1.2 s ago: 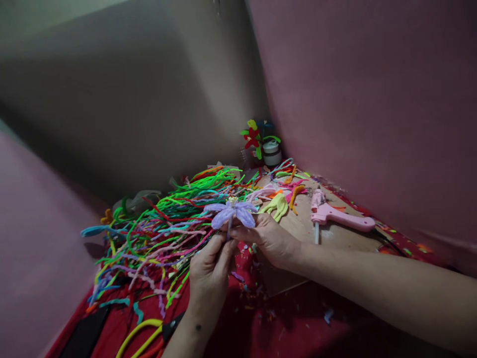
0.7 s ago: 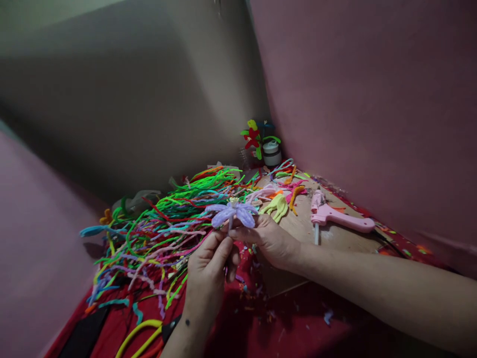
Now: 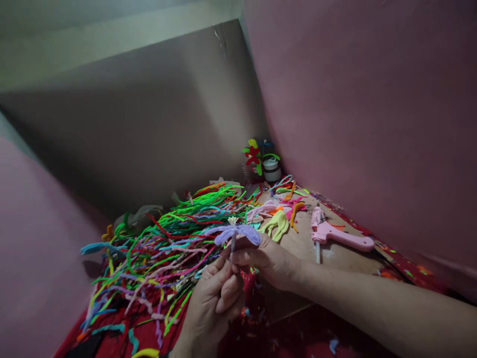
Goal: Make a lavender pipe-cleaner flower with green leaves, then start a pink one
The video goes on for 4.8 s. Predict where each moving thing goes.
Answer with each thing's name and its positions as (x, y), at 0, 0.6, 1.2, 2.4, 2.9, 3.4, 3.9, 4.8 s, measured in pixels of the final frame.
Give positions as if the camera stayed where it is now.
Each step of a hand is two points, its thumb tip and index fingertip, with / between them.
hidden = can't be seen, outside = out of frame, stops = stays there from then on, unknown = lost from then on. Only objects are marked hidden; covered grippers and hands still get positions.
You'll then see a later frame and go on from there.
lavender pipe-cleaner flower: (235, 233) (237, 232) (232, 234) (234, 239) (232, 247) (232, 246) (233, 243) (236, 230)
left hand: (233, 257)/(236, 264) (239, 262)/(241, 271) (232, 259)/(235, 266) (222, 267)/(225, 252) (243, 270)/(240, 251) (237, 269)/(233, 254) (202, 250)/(209, 246) (235, 257)/(239, 262)
right hand: (232, 258)/(232, 259) (234, 255)/(228, 250) (230, 258)/(226, 252) (234, 248)/(231, 259) (235, 254)/(231, 264) (233, 256)/(233, 264) (231, 255)/(228, 259) (233, 251)/(229, 248)

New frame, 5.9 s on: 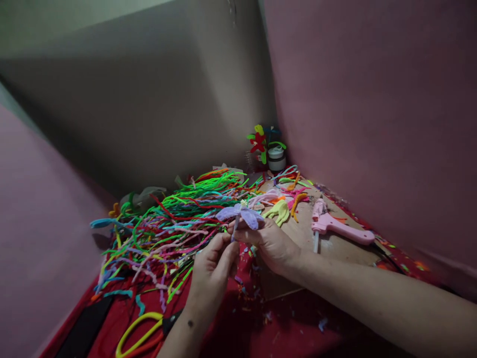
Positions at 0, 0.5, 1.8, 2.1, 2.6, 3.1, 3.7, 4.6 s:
left hand: (240, 243)/(240, 252) (236, 244)/(237, 253) (233, 250)/(238, 245) (233, 249)/(237, 250) (233, 244)/(234, 253) (236, 244)/(239, 249) (233, 243)/(233, 237) (237, 246)/(238, 254)
right hand: (236, 233)/(235, 230) (235, 237)/(229, 240) (235, 241)/(235, 233) (234, 242)/(233, 235) (233, 240)/(229, 233) (237, 233)/(227, 235) (232, 238)/(226, 239) (233, 237)/(224, 239)

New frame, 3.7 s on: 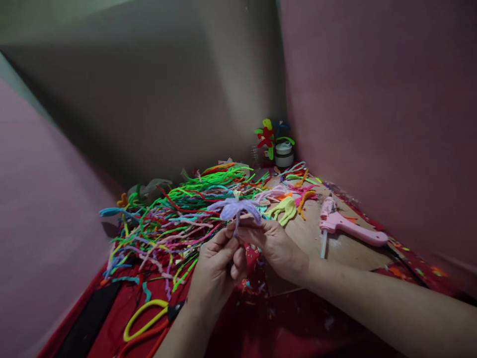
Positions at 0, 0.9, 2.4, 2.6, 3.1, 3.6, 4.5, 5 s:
lavender pipe-cleaner flower: (237, 209) (243, 210) (240, 223) (245, 211) (246, 206) (239, 207) (247, 211) (242, 208)
left hand: (240, 237)/(240, 231) (243, 241)/(244, 249) (253, 265)/(254, 254) (242, 251)/(241, 247) (245, 242)/(245, 230) (240, 236)/(241, 245) (243, 244)/(245, 256) (239, 239)/(239, 250)
right hand: (239, 232)/(232, 232) (240, 231)/(231, 233) (243, 235)/(239, 219) (241, 228)/(238, 219) (243, 222)/(236, 221) (238, 232)/(231, 229) stops

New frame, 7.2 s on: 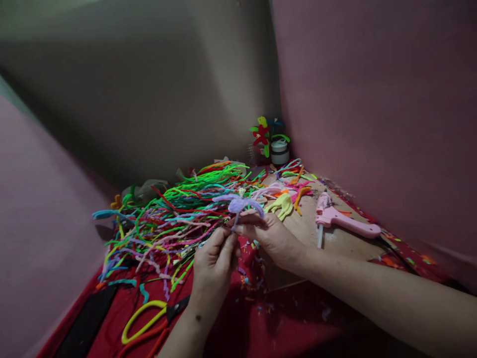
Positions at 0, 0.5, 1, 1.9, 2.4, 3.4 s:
lavender pipe-cleaner flower: (240, 203) (238, 202) (242, 205) (244, 209) (246, 199) (273, 202)
left hand: (239, 236)/(240, 248) (235, 233)/(238, 240) (240, 236)/(241, 241) (239, 239)/(240, 238) (253, 228)/(254, 231) (272, 225)/(269, 221)
right hand: (237, 229)/(229, 228) (236, 229)/(227, 225) (238, 228)/(233, 228) (235, 229)/(230, 229) (246, 224)/(242, 230) (276, 222)/(277, 215)

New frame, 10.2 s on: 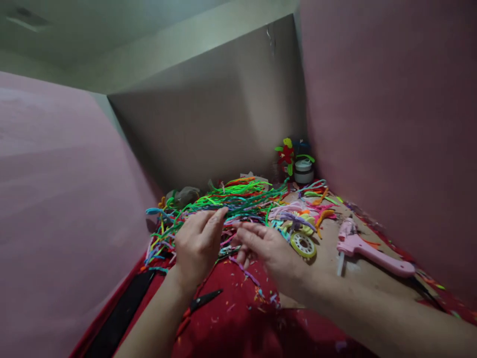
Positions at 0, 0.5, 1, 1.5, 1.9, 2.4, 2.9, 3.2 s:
dark green pipe cleaners: (233, 212) (259, 216) (262, 219) (268, 225) (256, 235) (253, 235) stops
left hand: (223, 223)/(230, 210) (238, 240)/(243, 238) (243, 235)/(248, 242) (239, 232)/(244, 240) (224, 229)/(225, 234) (244, 231)/(242, 231) (252, 234)/(245, 233) (254, 236)/(246, 233)
right hand: (234, 236)/(230, 238) (257, 210)/(258, 217) (256, 220)/(255, 226) (256, 229)/(251, 229) (254, 235)/(249, 226) (252, 235)/(254, 233) (251, 236)/(247, 238) (254, 231)/(251, 244)

